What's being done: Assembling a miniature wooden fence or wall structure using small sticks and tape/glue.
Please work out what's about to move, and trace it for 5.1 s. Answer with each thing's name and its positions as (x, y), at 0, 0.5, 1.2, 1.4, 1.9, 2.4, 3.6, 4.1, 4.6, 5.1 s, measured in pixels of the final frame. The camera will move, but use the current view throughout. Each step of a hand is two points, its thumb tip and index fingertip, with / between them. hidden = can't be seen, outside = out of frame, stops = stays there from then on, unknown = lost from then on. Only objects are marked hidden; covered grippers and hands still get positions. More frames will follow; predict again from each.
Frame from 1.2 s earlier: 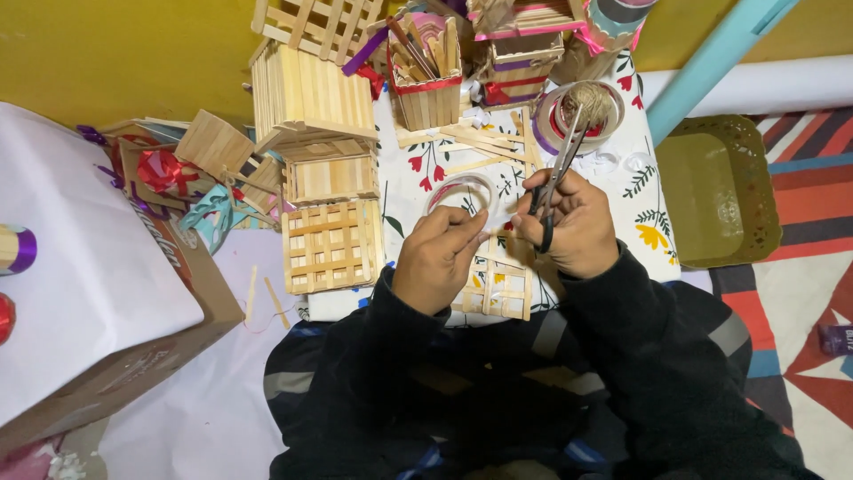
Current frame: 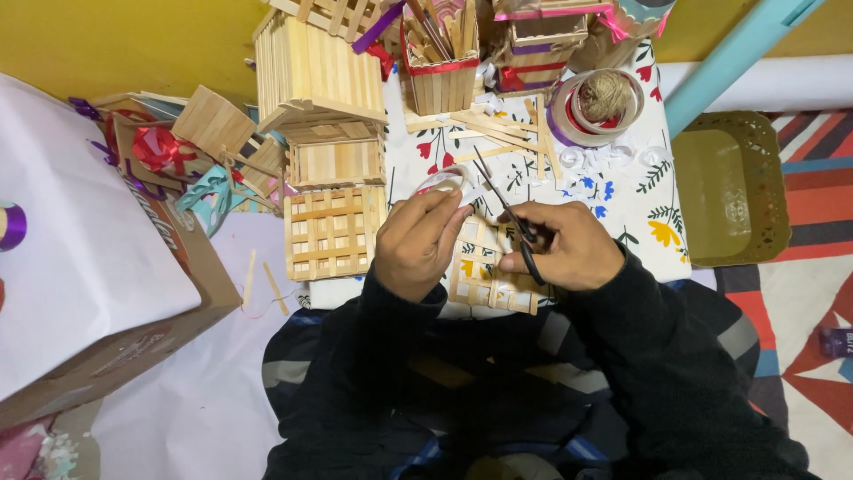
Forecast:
black-handled scissors: (512, 217) (509, 219) (509, 215) (505, 213) (504, 218) (504, 219) (534, 204) (523, 205) (507, 230) (513, 230)
white tape roll: (445, 193) (443, 192) (439, 195) (439, 197) (432, 199) (431, 200) (425, 180) (424, 159) stops
left hand: (467, 206)/(462, 191) (465, 204)/(459, 191) (461, 205)/(455, 191) (463, 206)/(457, 191) (454, 200)/(446, 186) (457, 203)/(449, 188) (446, 206)/(449, 214) (434, 197)/(438, 173) (471, 217)/(467, 217) (488, 226)/(473, 229)
right hand: (502, 269)/(503, 231) (501, 267)/(502, 236) (501, 257)/(510, 222) (493, 264)/(503, 216) (499, 271)/(501, 229) (499, 270)/(500, 231) (561, 233)/(577, 228) (555, 223)/(563, 214) (535, 246)/(542, 233) (542, 253)/(544, 237)

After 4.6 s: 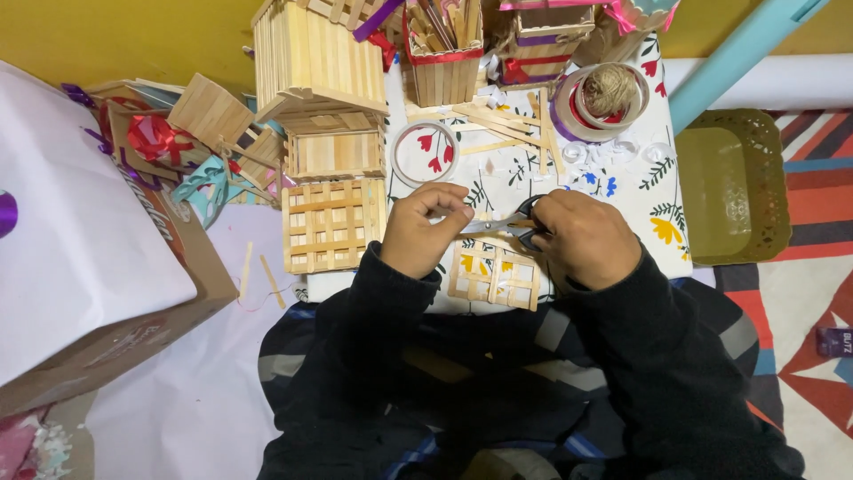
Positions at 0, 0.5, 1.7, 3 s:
black-handled scissors: (508, 225) (514, 225) (485, 168) (485, 167)
left hand: (471, 212)/(468, 211) (489, 220)/(474, 223) (449, 214)/(450, 184) (489, 251)/(486, 185)
right hand: (535, 241)/(543, 228) (543, 248)/(545, 232) (532, 203)/(522, 184) (505, 194)/(501, 181)

